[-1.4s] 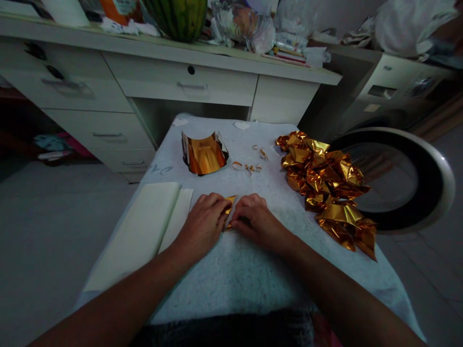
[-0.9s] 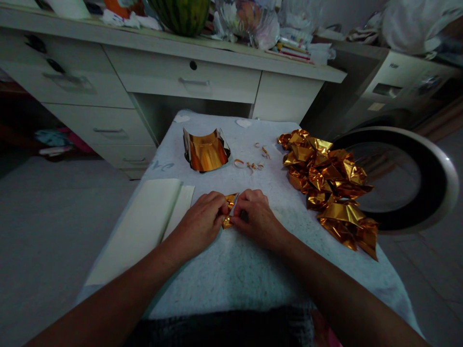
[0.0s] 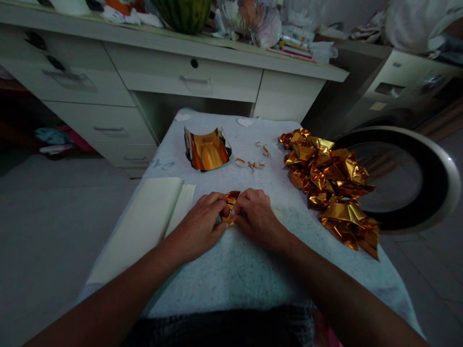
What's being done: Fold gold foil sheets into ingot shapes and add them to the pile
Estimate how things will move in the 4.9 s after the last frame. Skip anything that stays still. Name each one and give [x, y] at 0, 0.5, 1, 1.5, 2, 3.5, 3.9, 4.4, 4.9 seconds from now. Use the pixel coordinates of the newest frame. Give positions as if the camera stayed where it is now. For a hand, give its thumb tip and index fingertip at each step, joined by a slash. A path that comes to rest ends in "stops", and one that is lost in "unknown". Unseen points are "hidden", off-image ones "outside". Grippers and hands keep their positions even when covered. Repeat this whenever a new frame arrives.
left hand: [226, 223]/[229, 221] [226, 223]/[228, 221] [225, 222]/[230, 221] [223, 223]/[222, 217] [226, 225]/[232, 222] [222, 207]/[230, 208] [223, 211]/[233, 214] [221, 217]/[229, 221] [223, 221]/[231, 221]
right hand: [236, 215]/[236, 216] [235, 219]/[236, 210] [248, 212]/[238, 188] [243, 200]/[240, 204] [251, 205]/[247, 205] [245, 214]/[238, 217] [238, 243]/[239, 223] [239, 225]/[237, 225] [248, 230]/[238, 223]

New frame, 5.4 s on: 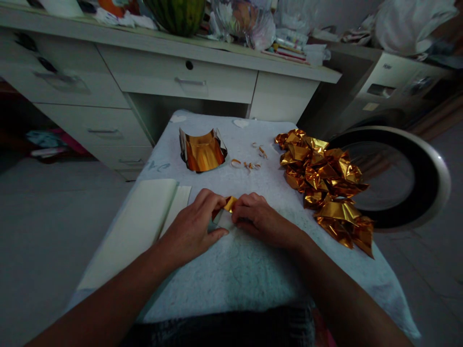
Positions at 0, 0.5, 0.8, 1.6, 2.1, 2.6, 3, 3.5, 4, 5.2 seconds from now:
left hand: [223, 228]/[226, 208] [226, 232]/[229, 212] [226, 234]/[226, 221] [227, 227]/[229, 230] [226, 220]/[226, 225] [225, 220]/[226, 225] [224, 221]/[228, 220] [225, 221]/[230, 221] [222, 223]/[230, 222] [208, 228]/[231, 217]
right hand: [238, 221]/[235, 226] [247, 227]/[235, 224] [244, 224]/[239, 225] [238, 224]/[237, 225] [238, 220]/[235, 214] [242, 219]/[235, 214] [244, 220]/[235, 215] [239, 215]/[235, 215] [234, 220]/[231, 211] [244, 216]/[235, 217]

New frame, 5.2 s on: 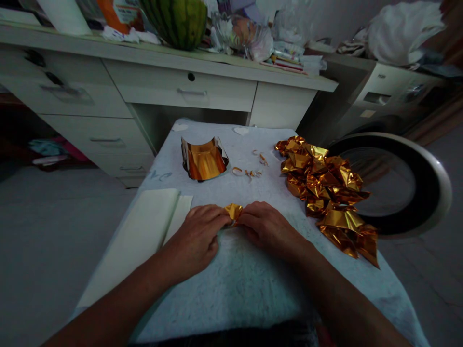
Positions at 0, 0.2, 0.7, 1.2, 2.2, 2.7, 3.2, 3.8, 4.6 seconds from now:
left hand: [210, 238]/[233, 227] [218, 229]/[230, 221] [225, 224]/[228, 224] [223, 220]/[222, 223] [223, 218]/[216, 223] [221, 218]/[215, 223] [221, 218]/[228, 218] stops
right hand: [247, 226]/[237, 227] [253, 222]/[243, 226] [246, 222]/[243, 224] [244, 220]/[245, 223] [247, 214]/[250, 221] [246, 215]/[252, 219] [239, 216]/[238, 218] [227, 218]/[236, 214] [246, 215]/[247, 206]

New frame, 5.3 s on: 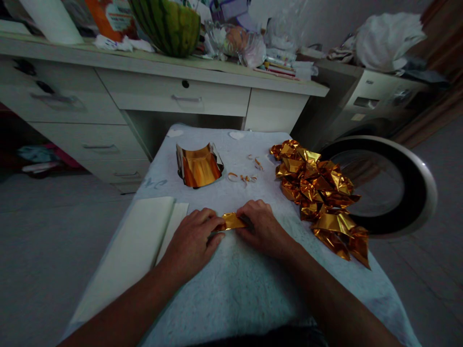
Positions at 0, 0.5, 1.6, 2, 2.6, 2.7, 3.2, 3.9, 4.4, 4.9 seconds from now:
left hand: [220, 232]/[226, 226] [219, 223]/[227, 220] [219, 223]/[224, 223] [216, 223]/[224, 220] [218, 222]/[225, 218] [217, 221]/[224, 218] [214, 219]/[222, 216] [215, 224]/[221, 216] [214, 222]/[221, 219] [213, 223]/[220, 224]
right hand: [240, 229]/[238, 221] [237, 223]/[236, 224] [242, 223]/[241, 225] [241, 223]/[237, 222] [239, 222]/[237, 222] [238, 222]/[235, 222] [236, 224]/[233, 221] [236, 222]/[236, 225] [235, 224]/[231, 223] [233, 227]/[229, 227]

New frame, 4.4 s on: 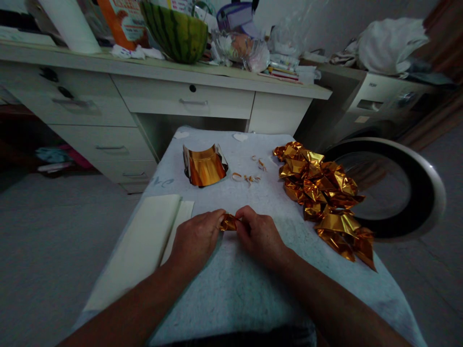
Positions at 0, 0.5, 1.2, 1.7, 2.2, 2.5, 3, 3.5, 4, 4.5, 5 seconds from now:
right hand: [239, 223]/[235, 221] [238, 225]/[234, 225] [241, 219]/[238, 221] [241, 220]/[238, 222] [242, 219]/[240, 219] [239, 222]/[236, 222] [240, 221]/[236, 218] [242, 217]/[239, 220] [242, 230]/[239, 224] [254, 220]/[250, 218] [250, 228]/[248, 223]

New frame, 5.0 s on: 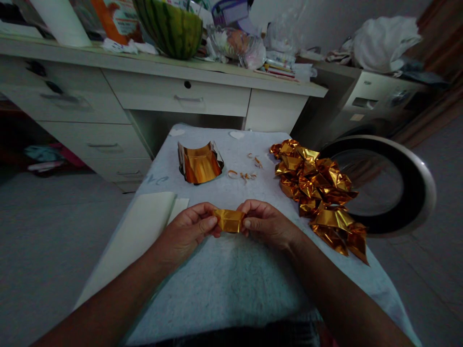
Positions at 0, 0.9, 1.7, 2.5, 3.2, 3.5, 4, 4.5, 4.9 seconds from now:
small folded gold foil piece: [230, 221] [230, 221] [230, 223] [232, 223] [231, 218] [230, 218] [268, 185] [325, 180] [324, 179]
left hand: [220, 219]/[219, 219] [220, 219]/[218, 220] [220, 221]/[219, 222] [222, 221]/[222, 221] [226, 237]/[229, 217] [223, 226]/[226, 214] [224, 226]/[224, 201] [224, 228]/[227, 206] [223, 228]/[227, 209]
right hand: [244, 223]/[242, 220] [244, 223]/[244, 218] [244, 222]/[245, 215] [243, 222]/[245, 213] [242, 210]/[242, 211] [239, 214]/[239, 214] [280, 190]/[280, 189] [333, 174]/[336, 173] [331, 167]/[339, 164]

